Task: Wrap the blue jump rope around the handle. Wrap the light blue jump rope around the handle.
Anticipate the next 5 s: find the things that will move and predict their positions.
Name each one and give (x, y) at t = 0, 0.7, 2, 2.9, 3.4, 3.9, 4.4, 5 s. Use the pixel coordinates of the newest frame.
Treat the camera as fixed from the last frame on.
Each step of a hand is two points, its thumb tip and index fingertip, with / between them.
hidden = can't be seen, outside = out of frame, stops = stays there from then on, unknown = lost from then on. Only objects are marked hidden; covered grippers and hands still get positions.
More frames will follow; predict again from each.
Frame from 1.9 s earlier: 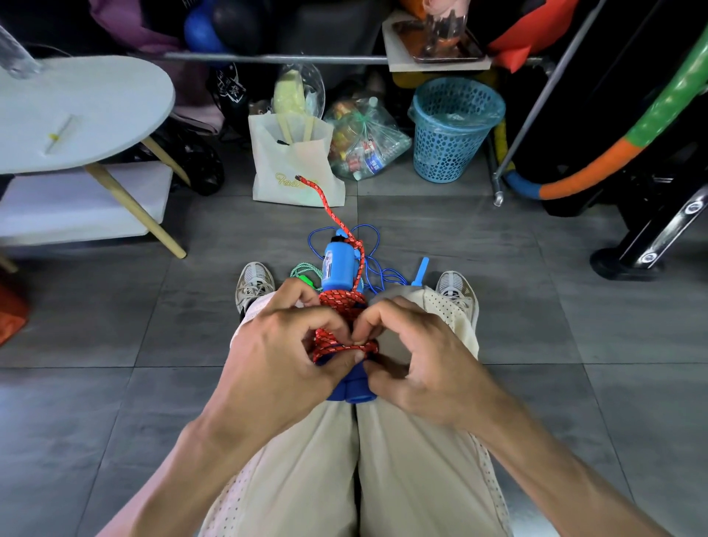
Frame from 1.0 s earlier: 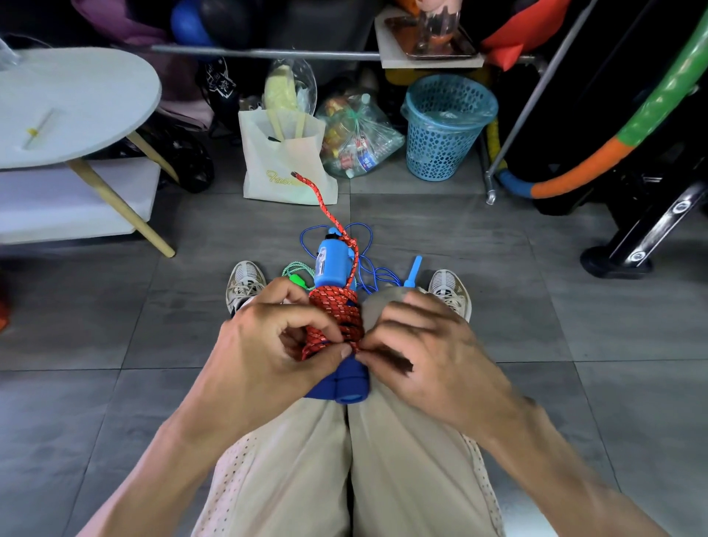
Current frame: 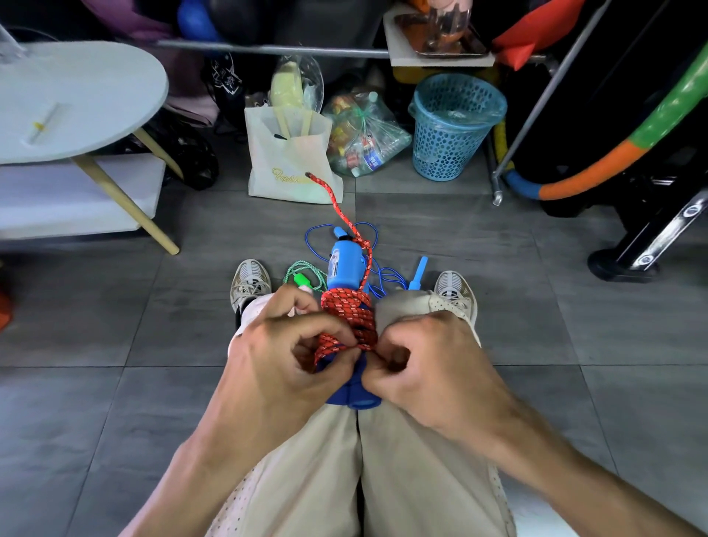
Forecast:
red jump rope with blue handles: (348, 317) (369, 273) (394, 377) stops
light blue jump rope: (381, 272) (381, 272) (381, 272) (364, 204) (367, 155) (391, 165) (369, 119) (378, 159)
left hand: (360, 355)/(355, 345) (399, 351)/(366, 299) (353, 383)/(353, 380) (352, 325)/(357, 319) (361, 278)/(363, 276) (392, 227)/(405, 198) (381, 131)/(376, 145) (405, 183)/(407, 203)
right hand: (375, 365)/(404, 374) (373, 300)/(382, 322) (397, 380)/(417, 377) (417, 305)/(412, 295) (389, 243)/(388, 249) (410, 145)/(408, 151) (402, 192)/(375, 176) (502, 64)/(490, 76)

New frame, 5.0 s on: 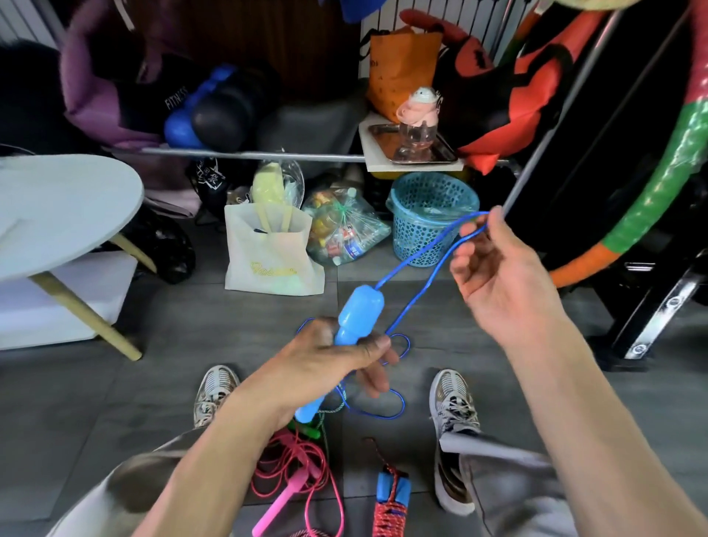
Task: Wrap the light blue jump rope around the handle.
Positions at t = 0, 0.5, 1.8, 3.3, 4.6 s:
light blue jump rope: (352, 330) (315, 319) (296, 327) (322, 327) (321, 323)
left hand: (385, 339)/(389, 360) (361, 299)/(375, 322) (344, 302)/(350, 336) (376, 327)/(368, 343) (373, 317)/(372, 344)
right hand: (478, 213)/(468, 227) (372, 304)/(368, 303) (346, 329)/(336, 313) (365, 323)/(363, 315) (375, 322)/(368, 329)

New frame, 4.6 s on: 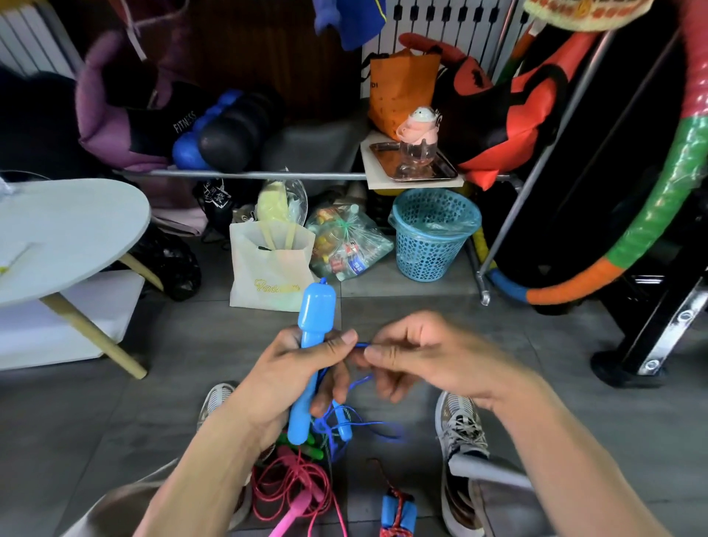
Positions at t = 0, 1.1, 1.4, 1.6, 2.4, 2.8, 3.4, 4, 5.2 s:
light blue jump rope: (312, 349) (316, 356) (303, 346) (290, 342) (352, 375) (358, 375) (346, 374) (372, 344) (351, 314)
left hand: (367, 340)/(366, 367) (357, 345)/(361, 367) (343, 318)/(353, 338) (321, 301)/(338, 311) (380, 355)/(391, 362) (392, 399)/(394, 381) (389, 370)/(386, 380) (397, 369)/(403, 386) (361, 334)/(371, 349)
right hand: (369, 345)/(363, 352) (491, 247)/(484, 258) (383, 334)/(376, 305) (311, 404)/(305, 376) (413, 267)/(417, 274) (405, 269)/(397, 284) (343, 323)/(331, 321) (370, 293)/(354, 289) (390, 313)/(369, 287)

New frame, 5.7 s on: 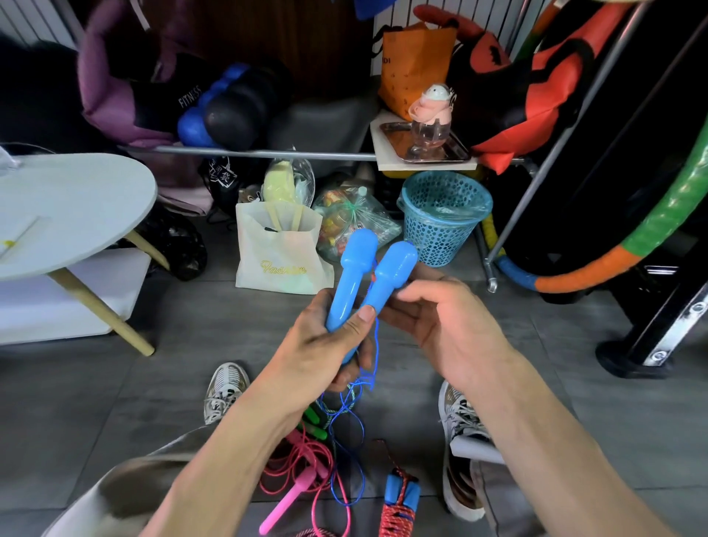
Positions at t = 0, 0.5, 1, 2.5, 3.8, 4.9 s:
light blue jump rope: (361, 296) (373, 302) (382, 299) (384, 329) (366, 287) (378, 341)
left hand: (368, 307)/(364, 311) (382, 323)/(385, 329) (386, 315)/(374, 307) (382, 355)/(364, 367) (371, 306)/(352, 343) (374, 358)/(346, 374)
right hand: (393, 298)/(371, 266) (388, 295)/(369, 261) (387, 279)/(376, 277) (404, 327)/(414, 322) (387, 300)/(403, 325) (384, 345)/(398, 333)

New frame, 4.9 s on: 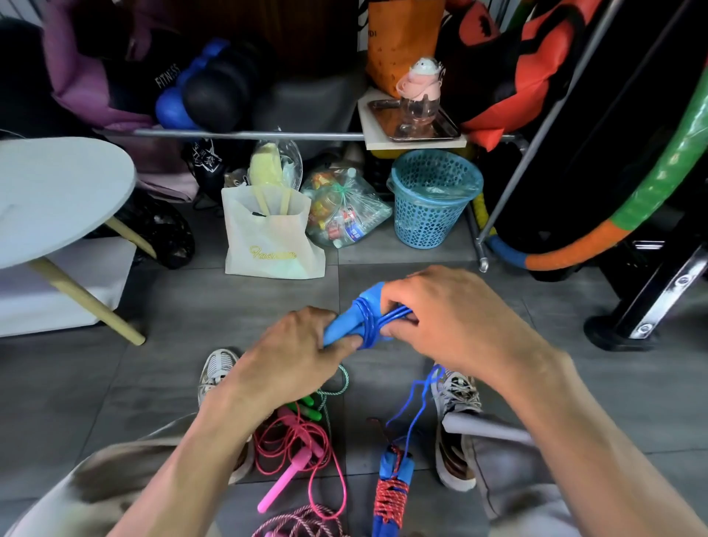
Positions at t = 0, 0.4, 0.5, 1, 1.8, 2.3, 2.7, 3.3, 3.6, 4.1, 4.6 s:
light blue jump rope: (364, 319) (381, 373) (388, 385) (419, 391) (332, 271) (337, 295) (358, 342) (405, 415) (414, 412) (382, 328) (324, 277)
left hand: (361, 336)/(333, 353) (373, 386)/(336, 385) (378, 396)/(338, 393) (400, 422)/(366, 420) (338, 301)/(317, 319) (343, 315)/(321, 339) (360, 366)/(329, 372) (398, 444)/(391, 428) (406, 446)/(389, 442) (386, 387)/(355, 392) (340, 307)/(315, 336)
right hand: (370, 322)/(384, 310) (360, 363)/(373, 334) (357, 371)/(385, 345) (364, 333)/(389, 341) (349, 306)/(359, 314) (370, 324)/(369, 329) (358, 347)/(363, 324) (362, 397)/(364, 374) (353, 376)/(375, 373) (363, 284)/(388, 296) (346, 291)/(334, 304)

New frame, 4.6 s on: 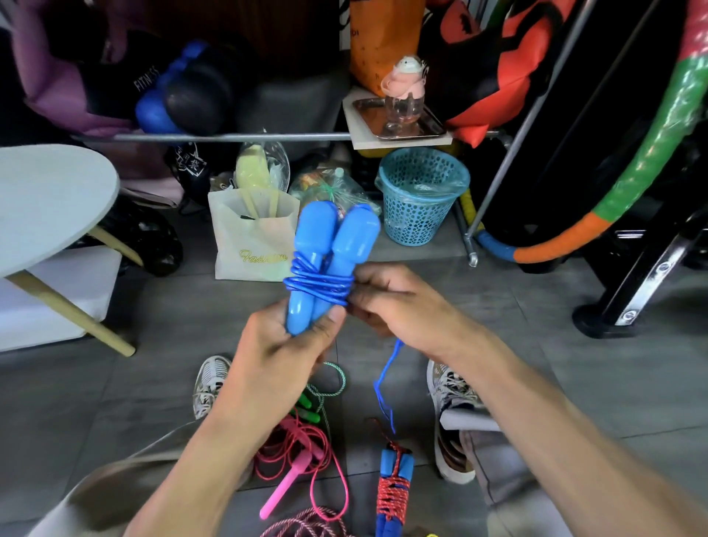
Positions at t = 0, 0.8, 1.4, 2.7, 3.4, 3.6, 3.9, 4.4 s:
light blue jump rope: (321, 280) (341, 288) (318, 257) (417, 402) (385, 331) (357, 294) (339, 284) (312, 279)
left hand: (338, 310)/(314, 340) (356, 335)/(347, 346) (321, 286)/(323, 320) (392, 427)/(359, 456) (363, 385)/(367, 400) (345, 345)/(352, 357) (340, 322)/(329, 346) (321, 308)/(298, 327)
right hand: (343, 293)/(331, 306) (334, 279)/(351, 306) (333, 280)/(335, 306) (380, 383)/(400, 375) (367, 353)/(363, 328) (339, 321)/(343, 327) (344, 319)/(332, 331) (344, 331)/(342, 345)

